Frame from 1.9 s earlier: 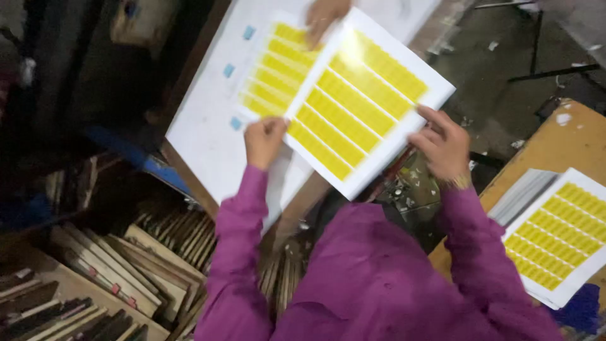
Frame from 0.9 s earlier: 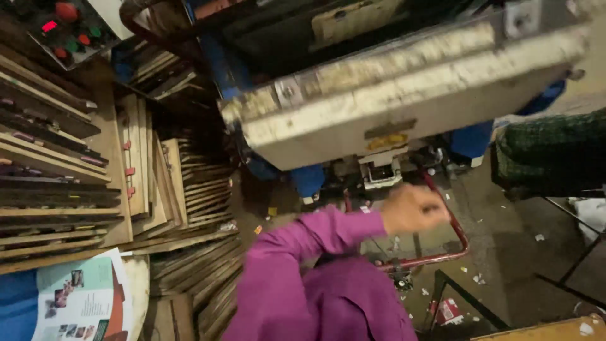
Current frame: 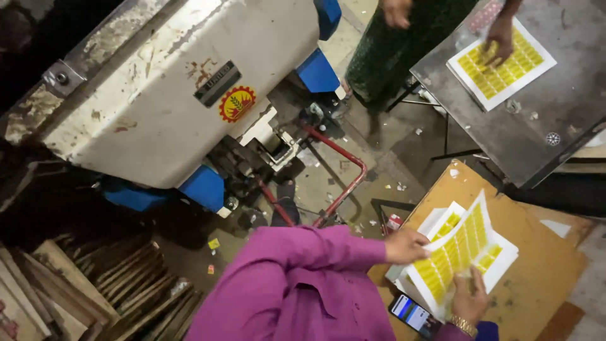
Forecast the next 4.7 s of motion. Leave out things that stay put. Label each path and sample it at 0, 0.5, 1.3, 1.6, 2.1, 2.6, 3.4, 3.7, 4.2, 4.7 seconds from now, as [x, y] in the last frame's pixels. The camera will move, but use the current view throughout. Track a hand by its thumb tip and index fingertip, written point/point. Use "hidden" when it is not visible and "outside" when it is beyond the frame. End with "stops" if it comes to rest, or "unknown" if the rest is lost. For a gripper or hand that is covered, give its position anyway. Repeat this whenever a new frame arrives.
yellow label sheet: [457, 254] [228, 122] outside outside outside outside outside outside hidden hidden
yellow label sheet: [490, 256] [490, 256] [490, 256] [490, 256] [490, 256] [430, 234] [233, 98] [207, 77] stops
yellow label sheet: hidden hidden hidden hidden hidden [446, 258] [446, 258] [446, 258] [446, 258] [444, 241]
left hand: [426, 254]/[424, 250] [217, 140]/[218, 141] [244, 121]/[269, 100] [379, 250]/[403, 251] [421, 264]/[422, 259] [400, 226]/[402, 230] [183, 95]/[180, 97] [159, 73]/[153, 67] [354, 179]/[356, 176] [415, 261]/[412, 263]
right hand: [457, 276]/[473, 268] [333, 166]/[342, 151] [353, 161]/[363, 145] [438, 248]/[467, 244] [432, 248]/[455, 238] [442, 254]/[454, 247] [256, 111]/[265, 96] [290, 122]/[294, 100] [406, 241]/[436, 232] [442, 264]/[464, 255]

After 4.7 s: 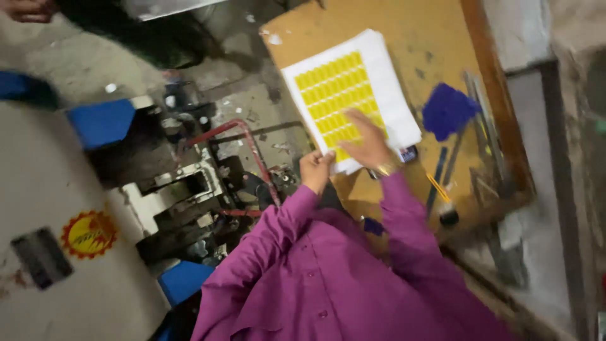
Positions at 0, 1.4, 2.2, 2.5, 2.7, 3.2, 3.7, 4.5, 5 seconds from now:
yellow label sheet: [339, 104] outside stops
yellow label sheet: hidden [148, 244] [148, 244] [319, 90] [252, 130] [43, 296] [50, 261] [199, 171] [246, 141]
yellow label sheet: hidden hidden hidden hidden hidden [190, 184] [139, 187] hidden hidden
left hand: [333, 155]/[335, 156] [3, 291]/outside [310, 166]/[310, 164] [321, 152]/[324, 151] [287, 166]/[285, 166] [109, 271]/[111, 272] [53, 274]/[54, 278] unknown
right hand: [342, 142]/[347, 113] [81, 220]/[49, 213] [311, 144]/[313, 111] [311, 145]/[316, 113] [324, 133]/[333, 105] [203, 183]/[198, 157] [206, 172]/[200, 152] [281, 146]/[283, 127] [311, 124]/[322, 93]

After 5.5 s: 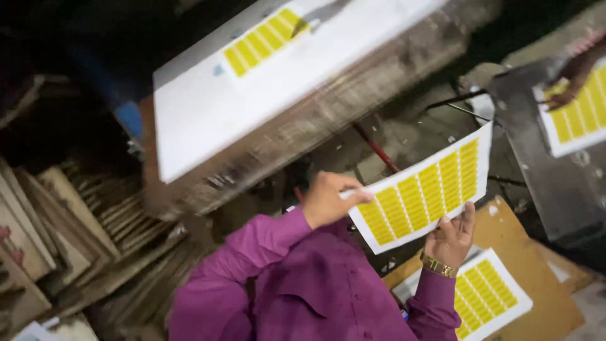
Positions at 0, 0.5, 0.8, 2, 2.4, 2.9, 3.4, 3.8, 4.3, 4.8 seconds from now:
yellow label sheet: [423, 192] [309, 87] [540, 85] stops
yellow label sheet: [481, 297] [481, 297] [481, 297] [481, 297] [440, 264] [306, 108] [587, 147] stops
yellow label sheet: hidden hidden hidden hidden [476, 313] [476, 313] [476, 313] [476, 313] [476, 313] [433, 261]
left hand: [370, 194]/[363, 188] [252, 65]/[245, 64] [230, 60]/[227, 61] [446, 312]/[441, 300] [429, 247]/[426, 246] [258, 92]/[255, 93] [283, 77]/[290, 57] [481, 331]/[516, 322] [442, 279]/[434, 272] [411, 253]/[410, 249]
right hand: [444, 220]/[472, 203] [333, 108]/[343, 93] [345, 109]/[356, 84] [458, 301]/[478, 293] [463, 279]/[478, 270] [344, 133]/[355, 120] [426, 196]/[442, 179] [454, 304]/[485, 310] unknown

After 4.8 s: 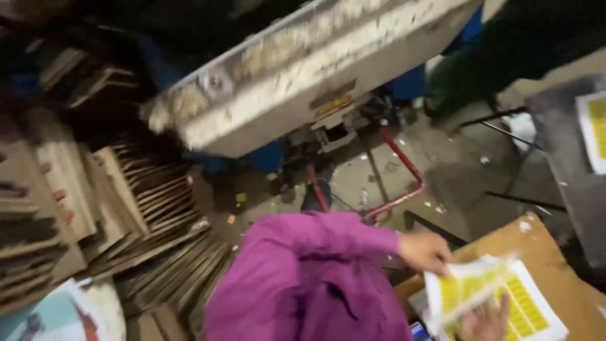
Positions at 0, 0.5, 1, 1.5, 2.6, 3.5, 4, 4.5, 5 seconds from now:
yellow label sheet: [469, 289] [373, 102] outside stops
yellow label sheet: [521, 308] [521, 308] [521, 308] [521, 308] [501, 243] [379, 37] stops
yellow label sheet: hidden hidden hidden hidden outside outside outside [521, 332] [456, 226]
left hand: [446, 277]/[444, 273] [328, 81]/[325, 81] [296, 65]/[289, 62] [450, 208]/[450, 202] [437, 205]/[432, 202] [318, 40]/[320, 37] [432, 256]/[429, 256] [457, 320]/[456, 317] [422, 197]/[417, 199]
right hand: [475, 328]/[485, 312] [404, 125]/[413, 112] [454, 145]/[473, 123] [472, 320]/[510, 333] [509, 277]/[526, 265] [449, 178]/[472, 162] [449, 309]/[483, 313] [490, 333]/[519, 336] [480, 253]/[485, 244]

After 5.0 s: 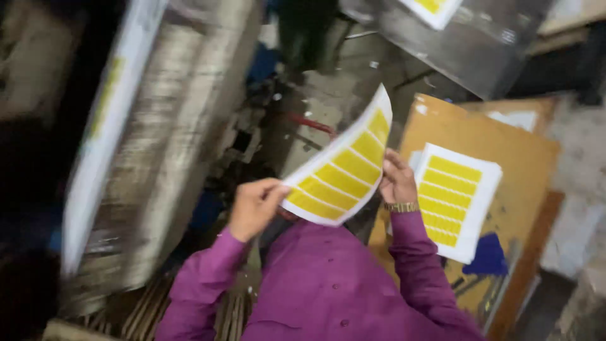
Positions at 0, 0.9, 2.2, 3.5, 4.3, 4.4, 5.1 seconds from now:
yellow label sheet: [343, 170] [157, 121] [157, 121] [157, 121] hidden hidden hidden
yellow label sheet: [447, 201] [447, 201] [435, 200] [149, 98] stops
yellow label sheet: hidden hidden [452, 201] [452, 201] [452, 201] [450, 185] [278, 133]
left hand: [284, 186]/[288, 187] [87, 147]/[81, 148] [404, 218]/[411, 214] [131, 158]/[141, 139] [415, 224]/[417, 219] [420, 228]/[422, 220] [218, 156]/[219, 155]
right hand: [387, 164]/[387, 152] [245, 133]/[233, 109] [441, 218]/[453, 204] [316, 149]/[316, 128] [423, 207]/[436, 187] [425, 207]/[439, 188] [339, 145]/[345, 125]

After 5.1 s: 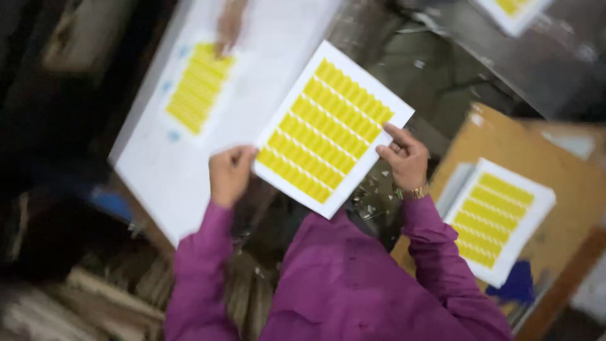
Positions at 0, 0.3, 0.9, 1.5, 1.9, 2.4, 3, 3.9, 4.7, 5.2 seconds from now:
yellow label sheet: [325, 131] [212, 115] [187, 19] [187, 19] [187, 19] [187, 19] [187, 19] hidden hidden hidden
yellow label sheet: [490, 221] [490, 221] [490, 221] [490, 221] [503, 183] [329, 113] [204, 106] stops
yellow label sheet: hidden hidden hidden hidden hidden [482, 196] [482, 196] [482, 196] [406, 169] [256, 101]
left hand: [254, 150]/[254, 149] [186, 128]/[185, 130] [162, 127]/[160, 129] [437, 215]/[438, 210] [458, 204]/[455, 205] [260, 136]/[262, 138] [167, 126]/[167, 129] [435, 213]/[440, 208] [374, 171]/[372, 171] [205, 114]/[206, 115]
right hand: [380, 150]/[387, 130] [282, 122]/[282, 101] [400, 153]/[412, 129] [455, 198]/[470, 178] [482, 204]/[505, 190] [386, 133]/[391, 113] [259, 116]/[257, 92] [456, 201]/[472, 182] [441, 168]/[443, 150] [294, 112]/[295, 94]

